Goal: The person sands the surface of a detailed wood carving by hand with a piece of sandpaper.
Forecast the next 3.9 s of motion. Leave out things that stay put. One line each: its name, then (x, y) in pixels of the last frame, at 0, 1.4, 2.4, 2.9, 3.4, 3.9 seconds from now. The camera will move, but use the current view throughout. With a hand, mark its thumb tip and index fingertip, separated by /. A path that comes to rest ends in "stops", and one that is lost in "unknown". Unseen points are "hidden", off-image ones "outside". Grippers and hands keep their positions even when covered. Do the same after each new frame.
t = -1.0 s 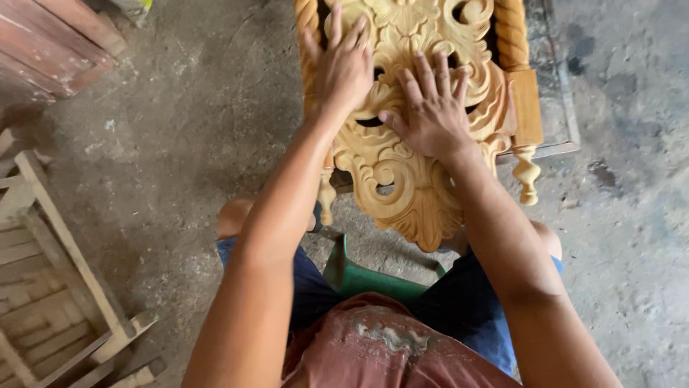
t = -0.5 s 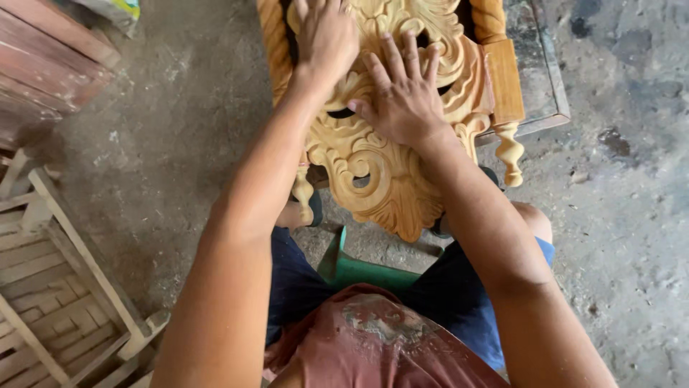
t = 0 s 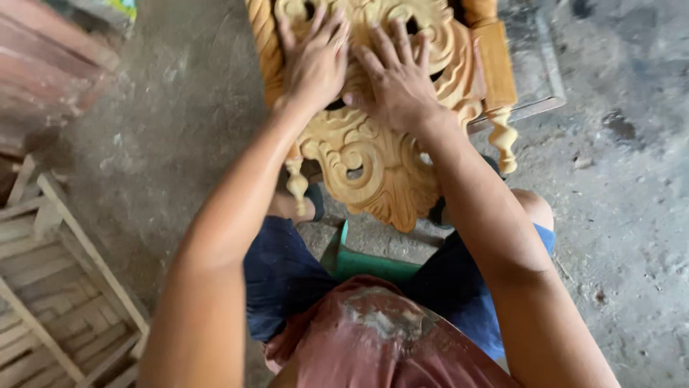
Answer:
small folded piece of sandpaper: hidden (333, 130) (395, 182) hidden hidden hidden
left hand: (348, 32)/(344, 38) (339, 130)/(345, 118) (386, 207)/(391, 205) (356, 131)/(347, 143) (334, 94)/(317, 65) (333, 96)/(317, 66)
right hand: (351, 97)/(364, 46) (432, 65)/(433, 37) (384, 203)/(380, 182) (378, 150)/(376, 132) (395, 147)/(400, 129) (431, 145)/(447, 153)

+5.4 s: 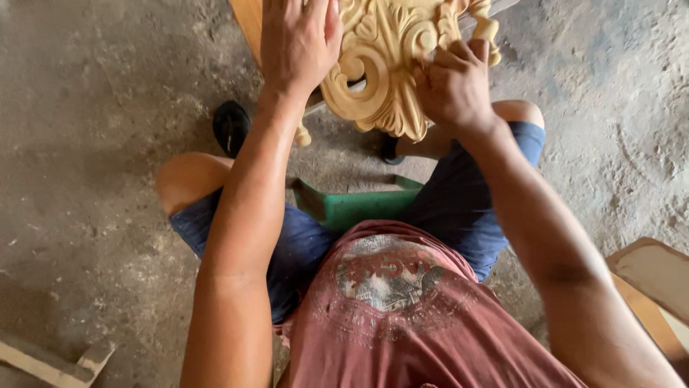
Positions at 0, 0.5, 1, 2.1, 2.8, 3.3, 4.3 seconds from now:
right hand: (424, 67)/(429, 70) (418, 62)/(429, 67) (464, 66)/(470, 57) (460, 22)/(461, 36) (465, 13)/(470, 26) (442, 12)/(450, 23) (406, 174)/(426, 126)

